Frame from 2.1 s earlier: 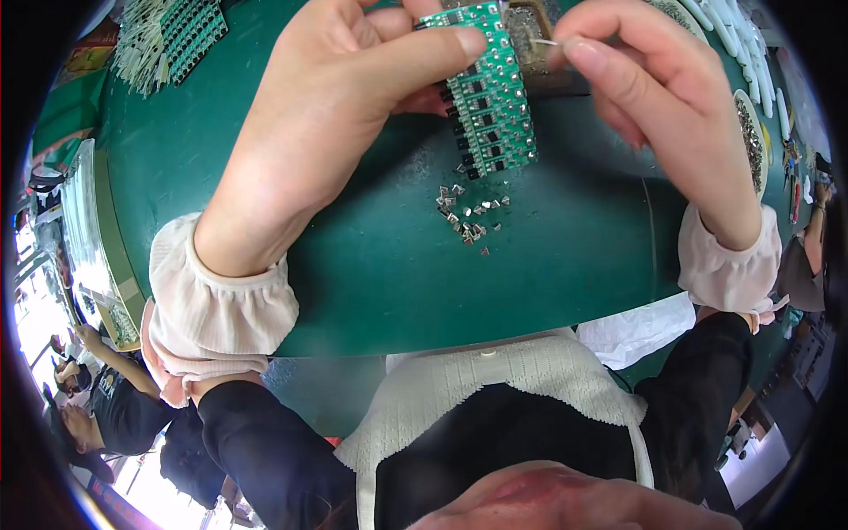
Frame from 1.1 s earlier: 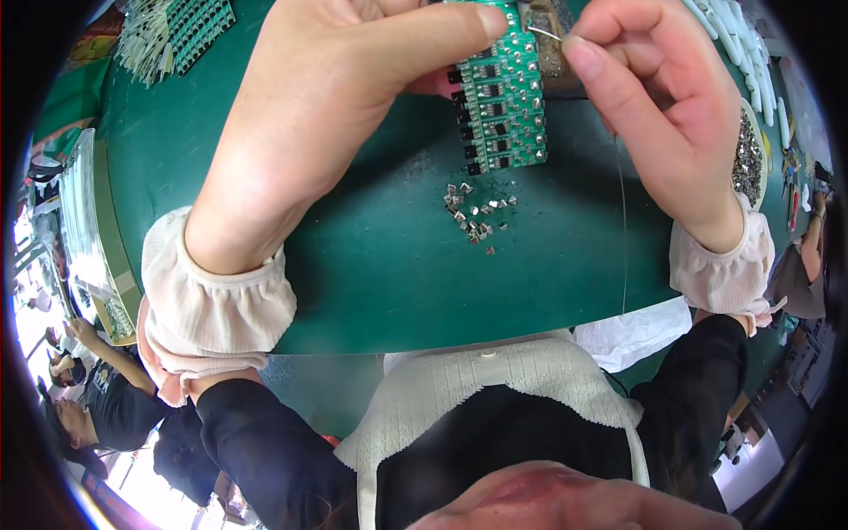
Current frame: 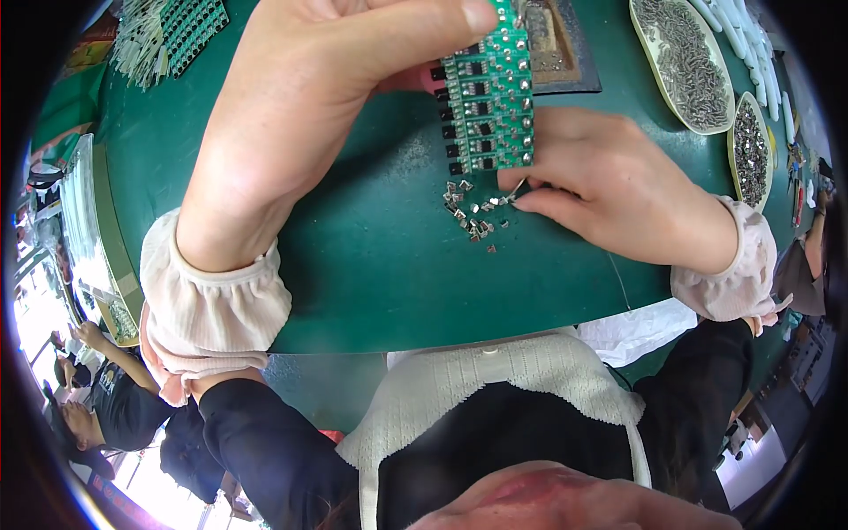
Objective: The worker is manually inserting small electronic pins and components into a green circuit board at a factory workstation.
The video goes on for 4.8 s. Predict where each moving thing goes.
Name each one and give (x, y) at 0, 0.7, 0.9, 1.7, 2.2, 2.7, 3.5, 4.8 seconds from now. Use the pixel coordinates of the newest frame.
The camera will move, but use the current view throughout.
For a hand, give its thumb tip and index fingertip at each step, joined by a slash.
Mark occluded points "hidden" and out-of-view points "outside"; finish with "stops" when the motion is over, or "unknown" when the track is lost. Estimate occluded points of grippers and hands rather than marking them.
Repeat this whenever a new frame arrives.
green circuit board: (488, 85) (492, 117) (499, 123) (503, 128) (465, 113) (495, 89) stops
thin solder wire: (613, 262) (579, 156) (582, 154) (614, 174) (578, 149) (628, 155) (615, 152) (571, 229)
small tan spacer block: hidden hidden hidden (552, 81) (509, 50) hidden hidden hidden
small metal clip: (511, 197) (547, 79) (542, 75) (535, 73) hidden hidden hidden hidden
left hand: (462, 10)/outside (497, 88)/(471, 43) (483, 91)/(465, 57) (491, 92)/(460, 51) (431, 125)/(388, 22) (477, 31)/outside (454, 26)/outside (474, 19)/outside
right hand: (526, 202)/(517, 172) (575, 99)/(561, 68) (572, 91)/(560, 62) (566, 105)/(563, 60) (532, 70)/(540, 33) (572, 46)/(595, 34) (556, 42)/(577, 23) (544, 184)/(551, 164)

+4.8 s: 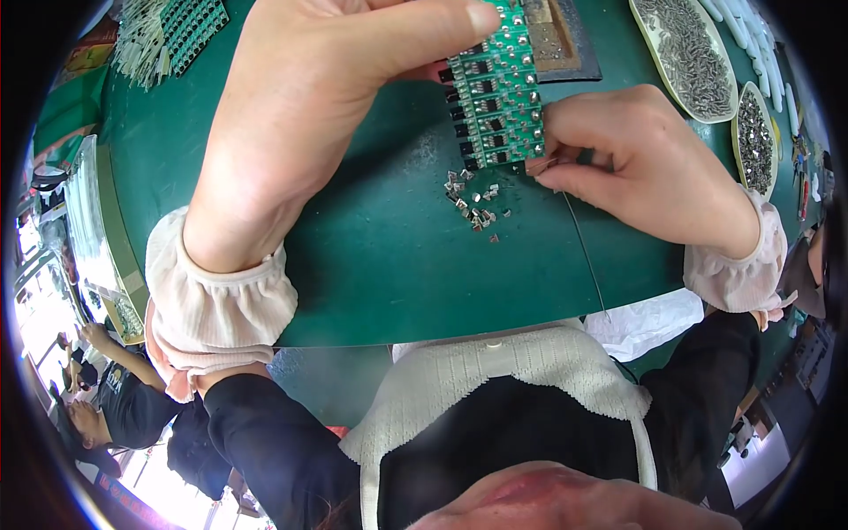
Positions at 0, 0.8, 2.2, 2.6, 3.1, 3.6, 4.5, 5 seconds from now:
green circuit board: (493, 79) (483, 113) (498, 142) (497, 141) (492, 97) (501, 94) (504, 103) (501, 101)
thin solder wire: (574, 219) (585, 160) (612, 174) (613, 177) (622, 144) (606, 131) (606, 141) (609, 148)
small tan spacer block: hidden hidden (544, 74) (541, 76) (464, 15) hidden hidden hidden
left hand: (472, 12)/outside (460, 76)/(453, 17) (483, 103)/(477, 50) (488, 107)/(478, 23) (483, 58)/outside (480, 35)/outside (488, 37)/outside (483, 34)/outside
right hand: (547, 175)/(553, 154) (587, 129)/(585, 116) (568, 105)/(554, 53) (561, 95)/(556, 47) (572, 61)/(589, 43) (567, 31)/(588, 20) (565, 38)/(584, 17) (571, 23)/(586, 12)

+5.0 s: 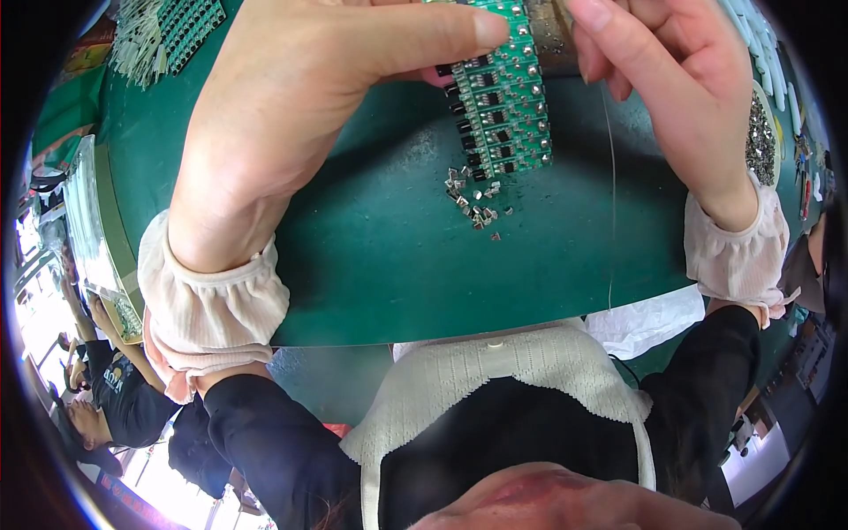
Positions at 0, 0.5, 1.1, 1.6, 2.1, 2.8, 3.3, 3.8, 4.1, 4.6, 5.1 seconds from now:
green circuit board: (498, 85) (501, 111) (564, 240) (515, 261) (476, 229) (505, 249) (502, 265) (540, 242) (544, 253) (511, 235) (408, 135)
thin solder wire: (611, 132) (601, 136) (630, 283) hidden hidden hidden (710, 124) (711, 129) (711, 132) (711, 137) (638, 73)
small tan spacer block: hidden (473, 28) (581, 215) (542, 243) (521, 137) (577, 146) stops
left hand: (479, 16)/outside (477, 74)/outside (483, 222)/(524, 238) (497, 253)/(509, 276) (464, 214)/(495, 183) (490, 252)/(506, 239) (484, 272)/(507, 248) (505, 250)/(512, 232) (517, 263)/(513, 250) (514, 242)/(524, 212) (387, 155)/(403, 128)
right hand: (568, 7)/outside (539, 44)/(535, 46) (591, 221)/(608, 191) (565, 267)/(570, 241) (560, 161)/(558, 139) unknown

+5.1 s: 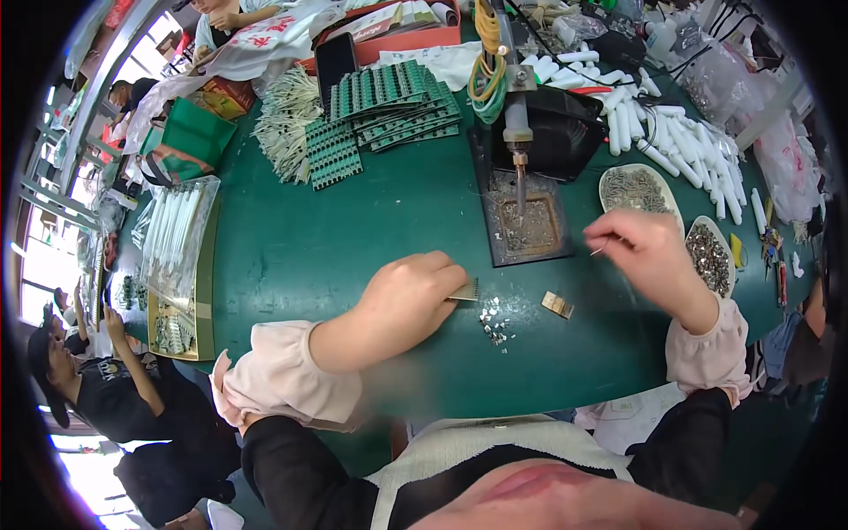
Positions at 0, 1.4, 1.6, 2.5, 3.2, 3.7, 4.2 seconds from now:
green circuit board: (462, 290) (529, 324) (530, 331) (483, 220) (477, 211) (485, 221) (492, 267)
thin solder wire: (596, 252) (544, 282) (543, 290) (590, 292) (579, 291) (613, 310) (658, 296)
left hand: (448, 300)/(461, 285) (510, 306)/(507, 302) (510, 312)/(503, 310) (485, 216)/(504, 220) (482, 205)/(500, 207) (491, 214)/(506, 217) (499, 273)/(501, 271)
right hand: (596, 241)/(597, 233) (546, 293)/(550, 285) (549, 306)/(553, 293) (560, 226)/(572, 226) (549, 226)/(560, 225) (586, 210)/(604, 220) (630, 198)/(636, 196)

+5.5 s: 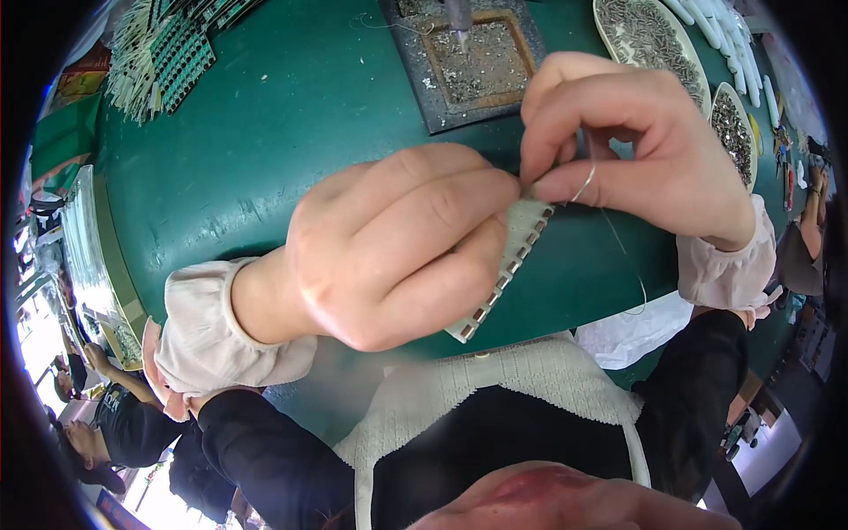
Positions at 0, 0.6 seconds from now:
green circuit board: (510, 252) (497, 274)
left hand: (458, 250)/(482, 206) (460, 264)/(495, 219)
right hand: (548, 187)/(544, 165) (544, 205)/(546, 176)

